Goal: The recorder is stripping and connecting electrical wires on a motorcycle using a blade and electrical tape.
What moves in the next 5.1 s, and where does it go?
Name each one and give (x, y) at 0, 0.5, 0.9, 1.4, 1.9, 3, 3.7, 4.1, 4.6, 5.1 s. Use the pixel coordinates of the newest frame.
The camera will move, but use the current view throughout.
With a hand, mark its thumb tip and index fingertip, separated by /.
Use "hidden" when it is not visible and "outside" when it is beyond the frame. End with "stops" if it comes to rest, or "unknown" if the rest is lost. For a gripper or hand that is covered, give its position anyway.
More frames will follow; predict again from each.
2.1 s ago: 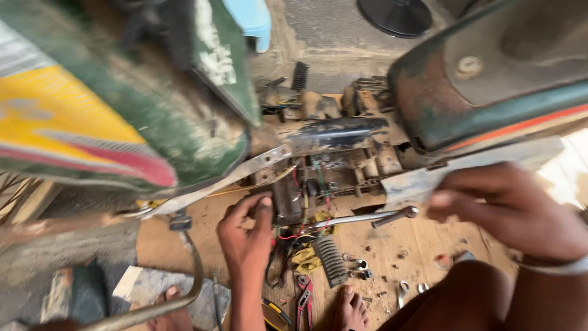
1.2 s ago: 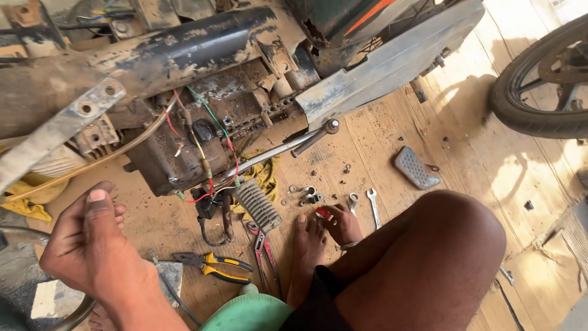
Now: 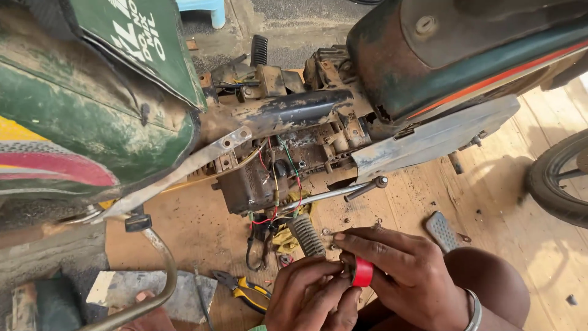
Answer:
red electrical tape roll: (358, 271) (313, 254) (310, 256) (304, 258) (303, 263) (296, 258) (290, 256) (285, 256) (279, 253) (289, 254)
left hand: (358, 286)/(345, 272) (314, 282)/(307, 262) (314, 282)/(307, 265) (311, 286)/(304, 267) (308, 288)/(302, 269) (307, 287)/(298, 272) (307, 289)/(299, 276) (302, 285)/(291, 272) (302, 279)/(289, 270) (302, 280)/(294, 273)
right hand: (358, 269)/(344, 237) (344, 264)/(315, 233) (331, 265)/(311, 239) (330, 269)/(309, 243) (324, 261)/(310, 242) (319, 251)/(309, 241) (323, 261)/(322, 252) (313, 265)/(317, 250) (311, 262)/(304, 246) (326, 245)/(329, 235)

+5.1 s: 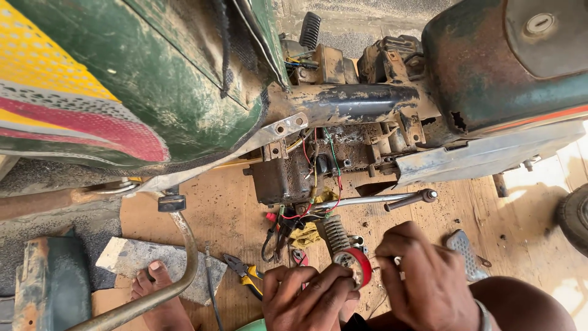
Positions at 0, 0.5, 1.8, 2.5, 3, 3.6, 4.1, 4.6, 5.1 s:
red electrical tape roll: (355, 268) (352, 267) (342, 268) (349, 265) (342, 265) (341, 269) (342, 269) (338, 271) (347, 279)
left hand: (353, 293)/(347, 283) (356, 293)/(350, 280) (358, 282)/(342, 264) (358, 278)/(346, 270) (348, 283)/(338, 256) (343, 280)/(340, 271) (347, 279)/(337, 286) (339, 283)/(337, 289) (344, 296)/(343, 297)
right hand: (382, 258)/(389, 248) (375, 279)/(368, 251) (370, 277)/(360, 261) (366, 266)/(360, 256) (361, 267)/(350, 248) (352, 267)/(357, 264) (355, 256)/(357, 250) (347, 246)/(349, 242) (355, 248)/(358, 245)

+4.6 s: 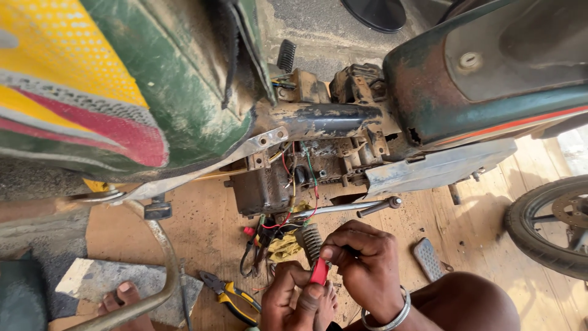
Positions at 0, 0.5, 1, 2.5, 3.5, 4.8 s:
red electrical tape roll: (318, 274) (326, 281) (277, 276) hidden hidden hidden
small strip of red tape: hidden hidden hidden (299, 235) (296, 224) (294, 194)
short red wire: (285, 164) (285, 164) (285, 164) (285, 164) (285, 164) (297, 175)
left hand: (319, 284)/(317, 292) (323, 297)/(323, 299) (269, 252)/(262, 250) (298, 246)/(288, 230) (287, 230)/(286, 224) (287, 189)/(282, 189)
right hand: (325, 250)/(327, 246) (332, 252)/(335, 248) (362, 259)/(364, 262) (319, 255)/(301, 237) (304, 231)/(300, 234) (303, 195)/(296, 204)

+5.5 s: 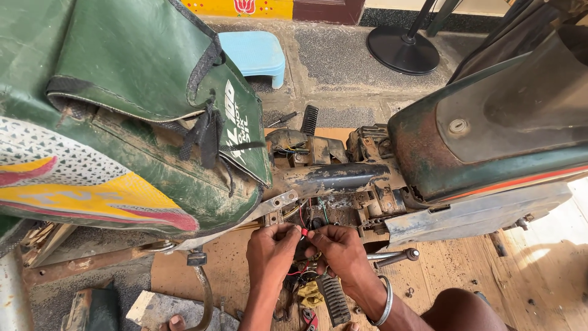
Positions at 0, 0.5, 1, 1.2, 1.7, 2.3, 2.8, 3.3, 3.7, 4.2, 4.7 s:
left hand: (296, 228)/(292, 229) (300, 232)/(298, 228) (302, 229)/(299, 234) (300, 228)/(300, 234) (299, 227)/(300, 235) (300, 226)/(297, 230) (300, 226)/(297, 228) (300, 230)/(297, 231) (298, 233)/(298, 235) (302, 241)/(303, 237) (301, 241)/(303, 235)

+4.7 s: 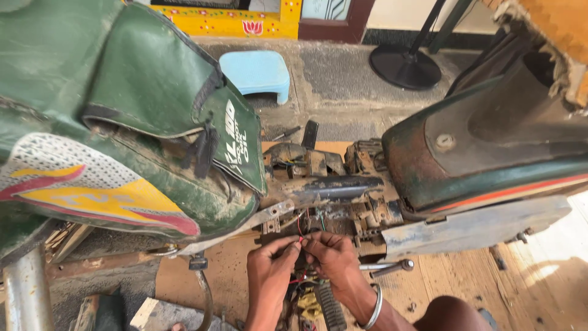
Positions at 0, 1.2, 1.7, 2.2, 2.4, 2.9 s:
right hand: (306, 243)/(303, 245) (297, 251)/(295, 251) unknown

